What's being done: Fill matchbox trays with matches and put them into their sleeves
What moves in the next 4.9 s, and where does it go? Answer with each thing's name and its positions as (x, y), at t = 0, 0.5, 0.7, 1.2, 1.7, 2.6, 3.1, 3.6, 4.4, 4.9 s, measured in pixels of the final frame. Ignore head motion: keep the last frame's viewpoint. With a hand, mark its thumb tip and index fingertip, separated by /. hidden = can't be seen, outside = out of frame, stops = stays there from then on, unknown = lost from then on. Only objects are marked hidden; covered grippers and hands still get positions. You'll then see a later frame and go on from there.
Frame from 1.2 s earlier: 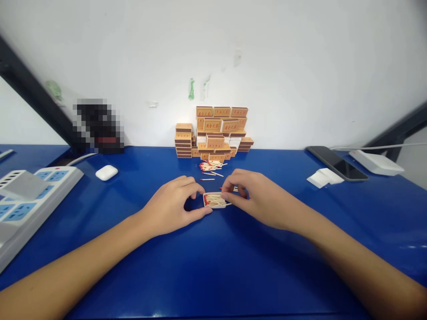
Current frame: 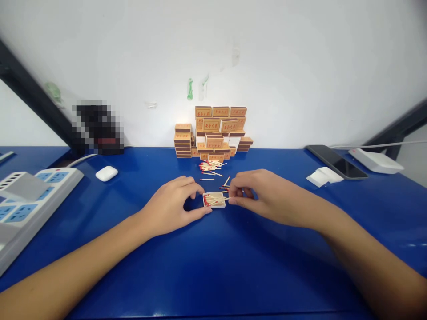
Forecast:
small bunch of matches: (225, 188) hidden hidden hidden hidden hidden (226, 190) (229, 190) (214, 201) (214, 203)
right hand: (231, 199)/(235, 204) (227, 197)/(227, 202) (224, 199)/(225, 204) (223, 197)/(225, 203) (222, 197)/(219, 204) (222, 196)/(217, 202) (235, 188)/(235, 192) (235, 192)/(244, 198) (219, 203)/(224, 205) (219, 199)/(223, 205)

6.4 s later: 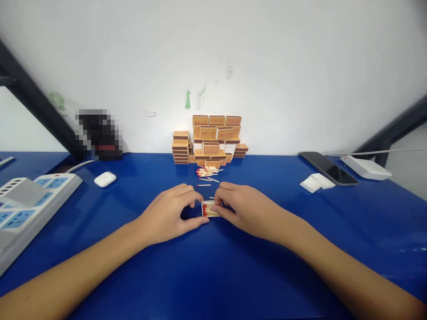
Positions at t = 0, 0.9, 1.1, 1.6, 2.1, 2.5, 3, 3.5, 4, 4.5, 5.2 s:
white matchbox tray: (212, 209) (213, 209) (213, 210) (214, 209) (213, 209) (217, 218) stops
red-tipped match: hidden hidden hidden hidden hidden hidden (239, 190) (235, 190) (231, 189) (232, 197) (238, 191)
red-tipped match: hidden hidden hidden hidden hidden hidden (234, 201) (234, 201) (234, 201) (232, 200) (238, 192)
left hand: (207, 219)/(203, 205) (206, 220)/(202, 207) (206, 219)/(202, 206) (207, 220)/(202, 208) (208, 220)/(202, 208) (211, 229)/(205, 216) (210, 229)/(205, 216) (210, 229)/(205, 216) stops
right hand: (215, 207)/(222, 211) (217, 208)/(215, 213) (215, 209)/(216, 213) (215, 205)/(215, 211) (217, 205)/(221, 209) (220, 196)/(219, 196) (231, 181)/(231, 186) (233, 185)/(230, 192) (233, 188)/(236, 191) (237, 201)/(238, 202) (244, 188)/(244, 189)

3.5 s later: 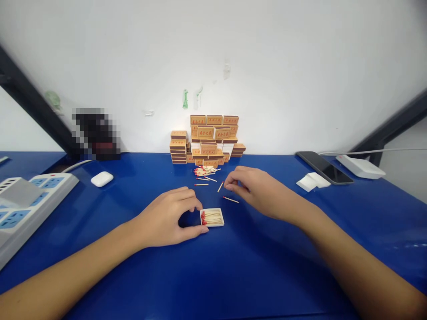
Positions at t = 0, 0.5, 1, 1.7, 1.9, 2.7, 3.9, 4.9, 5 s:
white matchbox tray: (212, 217) (212, 216) (212, 215) (212, 214) (212, 214) (211, 212) (212, 211) (209, 205) (209, 207)
red-tipped match: (232, 189) (228, 188) (229, 196) (235, 190) (234, 190) (211, 210) hidden hidden hidden
red-tipped match: (231, 200) (231, 200) (229, 199) (235, 192) (234, 192) (211, 212) hidden hidden hidden
red-tipped match: (220, 187) (220, 187) (220, 187) (220, 187) (220, 187) hidden hidden (213, 196) hidden
left hand: (207, 228)/(202, 215) (207, 227)/(201, 214) (207, 225)/(202, 213) (208, 225)/(202, 212) (207, 225)/(202, 213) (207, 222)/(200, 211) (206, 222)/(202, 210) (203, 216)/(197, 205) (203, 217)/(197, 206)
right hand: (230, 185)/(227, 191) (230, 187)/(233, 190) (234, 200)/(235, 201) (241, 188)/(241, 188) (242, 187)/(244, 192) (218, 207)/(218, 212) (225, 186)/(220, 186) (213, 192)/(211, 194) (209, 187)/(208, 183)

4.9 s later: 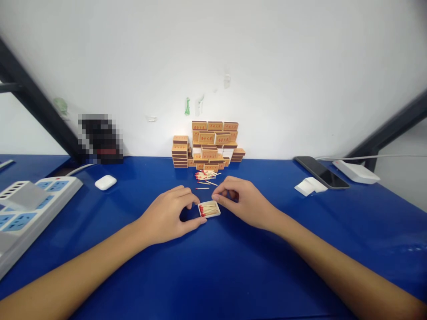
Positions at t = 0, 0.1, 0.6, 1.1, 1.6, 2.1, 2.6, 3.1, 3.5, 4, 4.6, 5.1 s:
red-tipped match: (202, 188) (202, 188) (206, 190) (208, 192) (206, 192) (209, 190) (217, 184) (211, 190) (210, 200) (208, 208) hidden hidden
right hand: (214, 196)/(212, 198) (209, 191)/(209, 187) (210, 187)/(213, 190) (210, 190)/(212, 194) (211, 199)/(213, 206) (216, 189)/(217, 194) (224, 181)/(221, 183) (220, 188)/(221, 194) (215, 198)/(215, 200) (214, 202)/(214, 207) (213, 207)/(216, 211) (212, 184)/(205, 173)

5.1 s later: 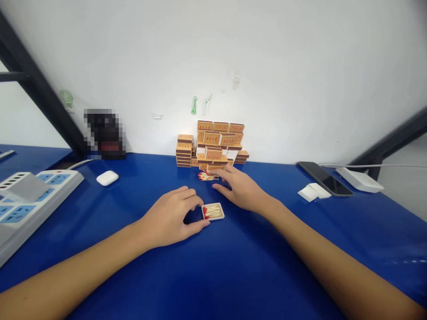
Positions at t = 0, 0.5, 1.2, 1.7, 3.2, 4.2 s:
pile of loose matches: (209, 176) (213, 182) (223, 192) (217, 185) stops
right hand: (215, 185)/(209, 173) (212, 182)/(210, 180) (237, 199)/(237, 191) (239, 197)/(239, 200) (231, 193)/(232, 197) (230, 197)/(231, 203)

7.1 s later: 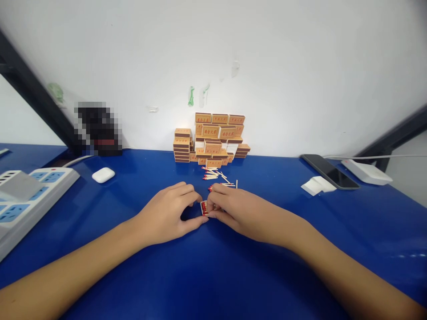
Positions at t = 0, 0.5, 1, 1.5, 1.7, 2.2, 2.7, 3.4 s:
small bunch of matches: hidden (217, 197) (216, 198) (219, 196) (212, 209) (213, 208) hidden hidden
red-tipped match: hidden hidden hidden hidden hidden hidden (218, 198) (212, 208)
right hand: (211, 212)/(214, 217) (223, 193)/(223, 195) (220, 195)/(225, 199) (222, 194)/(227, 200) (215, 206)/(220, 213) (218, 204)/(220, 208) (226, 193)/(227, 195) (220, 206)/(221, 210)

